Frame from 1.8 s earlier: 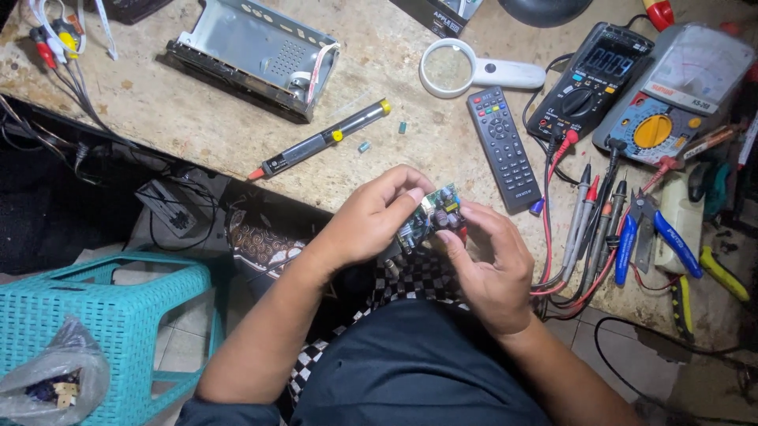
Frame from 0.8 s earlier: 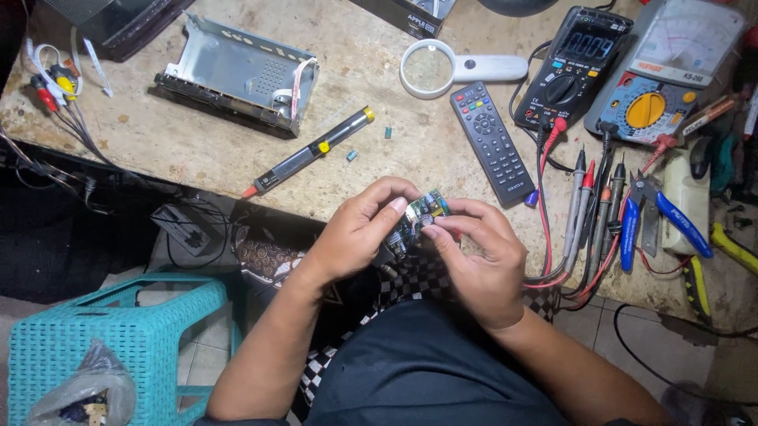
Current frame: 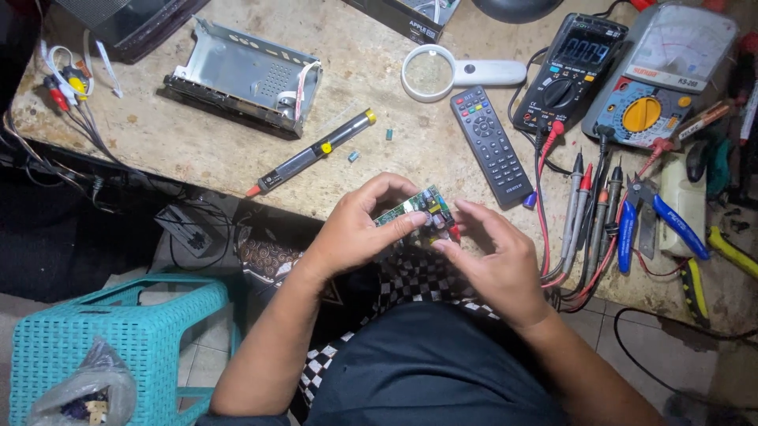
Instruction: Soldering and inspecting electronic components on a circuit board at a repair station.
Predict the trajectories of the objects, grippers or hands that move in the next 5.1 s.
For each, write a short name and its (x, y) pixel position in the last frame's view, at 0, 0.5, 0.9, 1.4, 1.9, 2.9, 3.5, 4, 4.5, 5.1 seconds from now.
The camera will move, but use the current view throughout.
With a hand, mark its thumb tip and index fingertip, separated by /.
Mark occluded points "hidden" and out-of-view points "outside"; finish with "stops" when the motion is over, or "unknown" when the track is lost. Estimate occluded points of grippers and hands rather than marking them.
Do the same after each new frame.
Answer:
green circuit board with attached plugs: (416, 213) (421, 217) (411, 212) (409, 203) (417, 201) (397, 219) (364, 202) (369, 201) (366, 198) (391, 206)
left hand: (424, 218)/(417, 192) (423, 206)/(419, 185) (414, 184)/(413, 174) (409, 187)/(404, 179) (419, 198)/(419, 170) (416, 263)/(385, 202) (329, 222)/(342, 187) (336, 213)/(346, 177) (336, 210)/(349, 179) (357, 217)/(355, 182)
right hand: (434, 245)/(456, 203) (450, 240)/(461, 204) (451, 239)/(459, 210) (449, 235)/(460, 212) (447, 235)/(461, 220) (417, 272)/(434, 243) (383, 260)/(414, 186) (372, 244)/(398, 177) (372, 229)/(395, 176) (410, 238)/(422, 189)

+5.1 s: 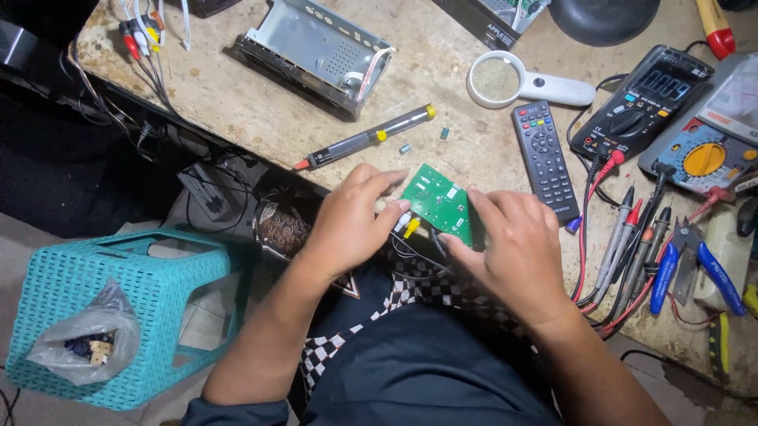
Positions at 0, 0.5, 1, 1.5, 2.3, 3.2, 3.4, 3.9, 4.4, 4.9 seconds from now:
green circuit board with attached plugs: (438, 204) (446, 207) (447, 208) (466, 213) (514, 251) (493, 250) (450, 200) (437, 190) (450, 193) (450, 193)
left hand: (403, 208)/(406, 173) (410, 207)/(426, 179) (417, 208)/(429, 171) (457, 243)/(442, 187) (526, 318)/(497, 294) (477, 282)/(455, 244) (410, 199)/(412, 191) (400, 192)/(392, 182) (334, 228)/(323, 222) (364, 204)/(368, 202)
right hand: (450, 238)/(471, 193) (445, 241)/(475, 196) (447, 241)/(477, 194) (460, 244)/(498, 196) (505, 240)/(527, 233) (473, 259)/(527, 217) (456, 228)/(486, 181) (448, 231)/(469, 186) (558, 246)/(576, 230) (751, 278)/(729, 288)

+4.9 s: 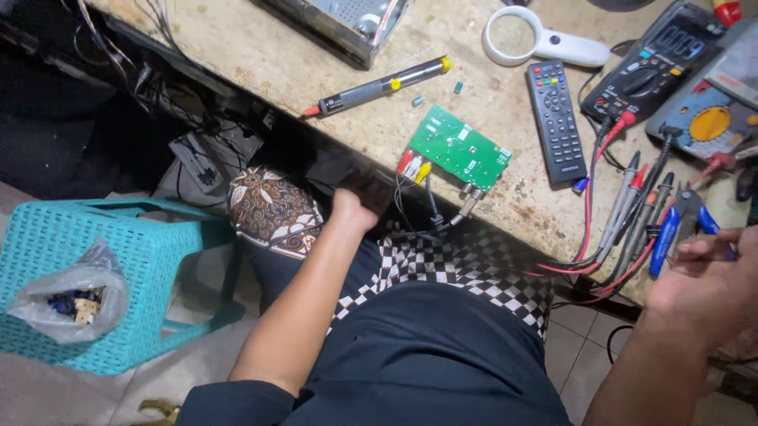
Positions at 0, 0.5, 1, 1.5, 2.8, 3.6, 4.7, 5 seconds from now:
gray and black soldering iron: hidden hidden hidden (738, 167) (536, 105) stops
thin solder wire: hidden (319, 183) (361, 150) (396, 132) (429, 128) stops
left hand: (365, 172)/(369, 170) (273, 169)/(277, 176) (353, 177)/(355, 142) (386, 133)/(387, 135) (425, 151)/(418, 151) (426, 148)/(420, 147) stops
right hand: (745, 235)/(723, 246) outside unknown

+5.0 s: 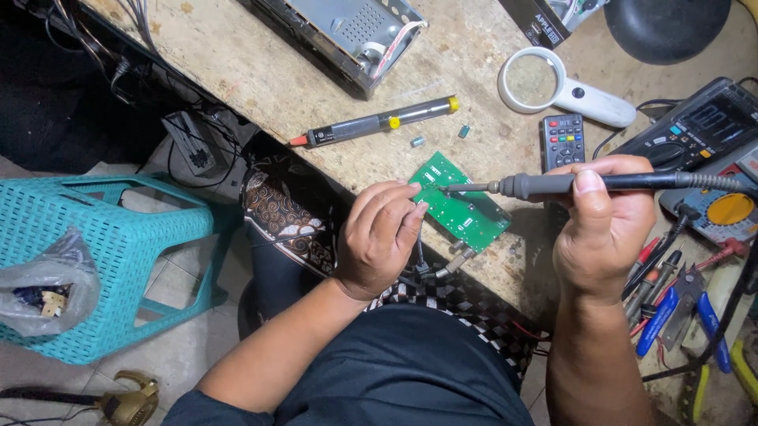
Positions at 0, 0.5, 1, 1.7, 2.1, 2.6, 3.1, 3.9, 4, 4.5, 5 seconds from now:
gray and black soldering iron: (557, 185) (556, 183) (555, 184) (555, 185) (561, 187) (555, 189) (554, 190) (554, 190) (554, 190) (626, 200) (650, 268)
left hand: (424, 209)/(416, 208) (423, 209)/(416, 206) (425, 206)/(417, 201) (426, 204)/(415, 197) (423, 206)/(416, 205) (427, 201)/(416, 198) (430, 199)/(419, 198) (424, 201)/(415, 202) (423, 205)/(416, 204) (414, 213)/(410, 208) (364, 200)/(371, 191)
right hand: (588, 175)/(584, 171) (587, 174)/(585, 170) (585, 173)/(583, 170) (586, 177)/(588, 171) (595, 180)/(597, 174) (584, 181)/(588, 174) (583, 183)/(588, 175) (583, 185)/(590, 176) (582, 185)/(587, 176) (674, 212)/(684, 200) (680, 300)/(709, 285)

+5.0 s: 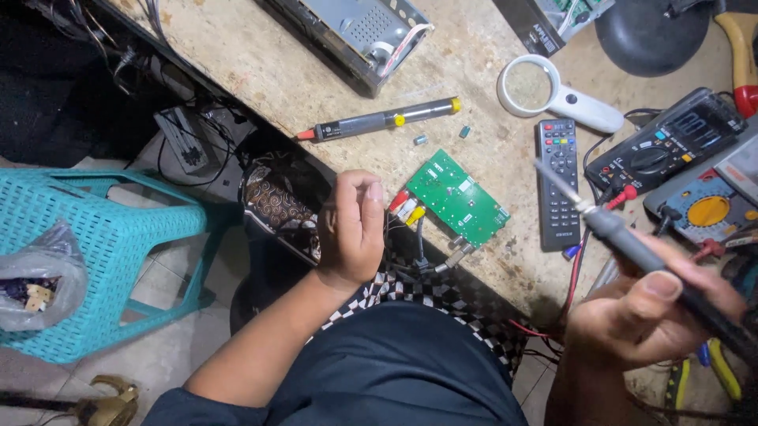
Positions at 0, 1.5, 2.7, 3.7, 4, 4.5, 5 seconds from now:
gray and black soldering iron: (640, 254) (520, 244) (510, 271) (497, 268) stops
left hand: (372, 190)/(378, 182) (406, 189)/(409, 184) (392, 175)/(409, 169) (403, 176)/(416, 177) (401, 177)/(418, 178) (401, 175)/(418, 177) (403, 174)/(410, 170)
right hand: (668, 282)/(692, 269) (539, 251)/(539, 244) (510, 293)/(536, 283) (491, 288)/(521, 273) stops

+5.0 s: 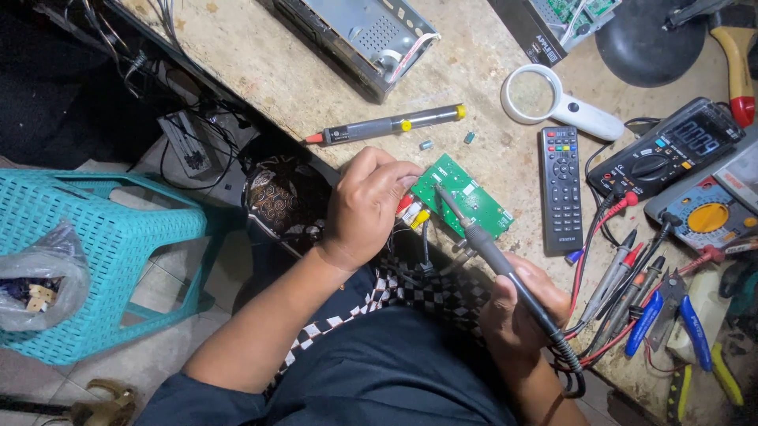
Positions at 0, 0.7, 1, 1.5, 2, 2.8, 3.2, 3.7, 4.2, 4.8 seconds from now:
green circuit board with attached plugs: (461, 200) (461, 200) (461, 200) (461, 200) (461, 200) (480, 267) (472, 263) (447, 237) (452, 216) (445, 209)
gray and black soldering iron: (503, 266) outside outside outside hidden hidden hidden hidden hidden hidden
left hand: (411, 175)/(419, 171) (486, 311)/(487, 301) (501, 341)/(512, 330) (434, 222)/(403, 181) (440, 220)/(423, 189) (481, 337)/(488, 336) (467, 326)/(476, 321) (430, 255)/(422, 230) (425, 210)/(418, 185) (412, 198)/(410, 182)
right hand: (501, 287)/(526, 274) outside outside outside (520, 268)/(550, 228) (522, 244)/(486, 214) (509, 251)/(488, 212) (491, 250)/(487, 235) (491, 237)/(486, 231) (489, 236)/(485, 230)

